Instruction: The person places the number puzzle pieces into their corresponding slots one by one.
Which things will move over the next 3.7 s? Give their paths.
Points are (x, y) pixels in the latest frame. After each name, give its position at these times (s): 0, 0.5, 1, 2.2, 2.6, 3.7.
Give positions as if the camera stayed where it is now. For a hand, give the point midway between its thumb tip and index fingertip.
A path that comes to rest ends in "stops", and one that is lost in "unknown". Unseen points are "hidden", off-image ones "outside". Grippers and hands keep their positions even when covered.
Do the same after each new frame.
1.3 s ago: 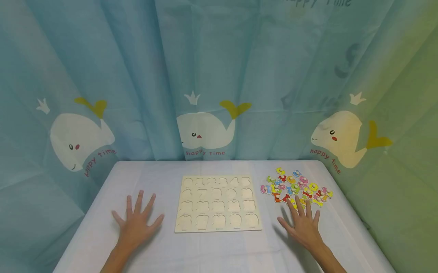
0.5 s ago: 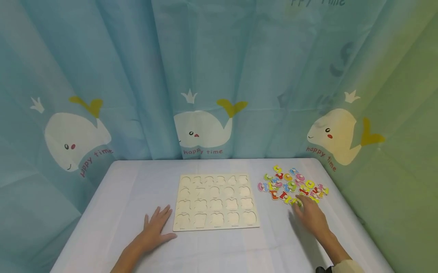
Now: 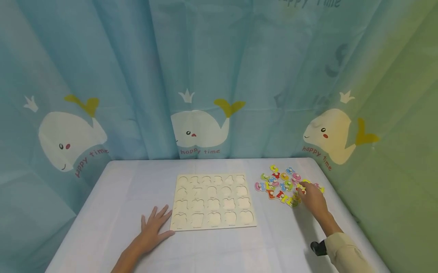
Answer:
right hand: (299, 188) (303, 184) (302, 181) (298, 180) (297, 181) (294, 173)

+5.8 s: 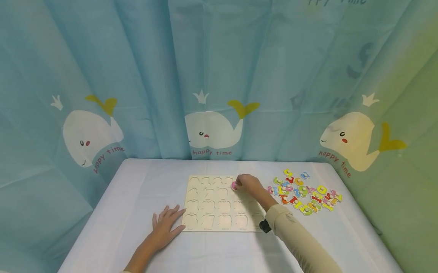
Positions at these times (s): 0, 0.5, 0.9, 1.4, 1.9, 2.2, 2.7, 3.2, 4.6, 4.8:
pink number 0 piece: (235, 186) (223, 185) (217, 181) (208, 183) (200, 182) (195, 182) stops
right hand: (236, 186) (226, 184) (219, 181) (210, 183) (200, 183) (196, 183) (195, 181) (208, 174) (281, 192) (285, 200)

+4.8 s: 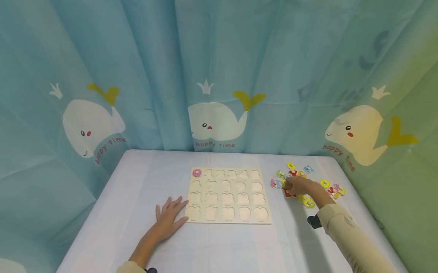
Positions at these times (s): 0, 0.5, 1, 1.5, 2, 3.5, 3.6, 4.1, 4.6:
orange number 1 piece: (287, 193) (282, 191) (272, 188) (257, 184) (240, 181) (212, 176) (211, 176) (207, 174) (207, 174)
right hand: (288, 193) (285, 193) (274, 187) (260, 183) (244, 180) (213, 176) (212, 176) (208, 173) (209, 175)

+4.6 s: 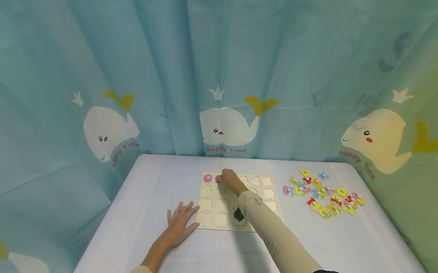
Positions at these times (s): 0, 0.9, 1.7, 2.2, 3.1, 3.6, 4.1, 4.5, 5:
right hand: (220, 180) (239, 172) (261, 176) (275, 176) (302, 179) (318, 180) (319, 186) (321, 184) (320, 178)

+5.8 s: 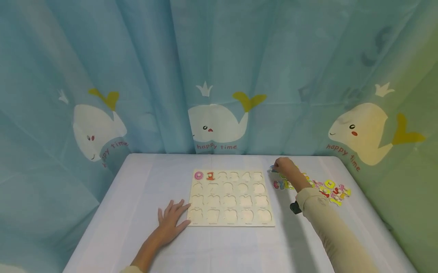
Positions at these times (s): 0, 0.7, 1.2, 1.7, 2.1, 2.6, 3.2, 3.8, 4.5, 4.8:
blue number 2 piece: (274, 168) (244, 175) (228, 177) (224, 176) stops
green number 3 piece: (284, 175) (284, 175) (284, 175) (284, 175) (284, 175) (284, 175) (284, 175) (284, 174) (273, 172) (263, 172)
right hand: (274, 170) (244, 177) (227, 177) (223, 176) (222, 176) (224, 175) (253, 172) (290, 173) (277, 173) (266, 171)

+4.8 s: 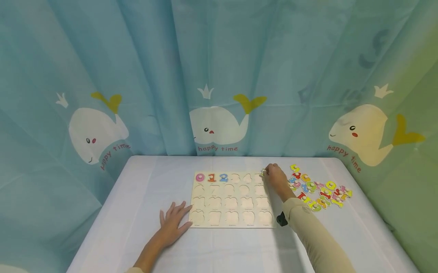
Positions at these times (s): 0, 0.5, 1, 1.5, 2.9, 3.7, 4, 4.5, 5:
green number 3 piece: (264, 174) (247, 177) (237, 178) stops
red number 4 piece: (297, 175) (297, 175) (297, 175) (297, 175) (295, 174) (282, 170) (269, 172) (255, 176) (248, 178)
right hand: (267, 173) (248, 176) (238, 178) (235, 178) (298, 182) (284, 171) (271, 173) (257, 177) (249, 178)

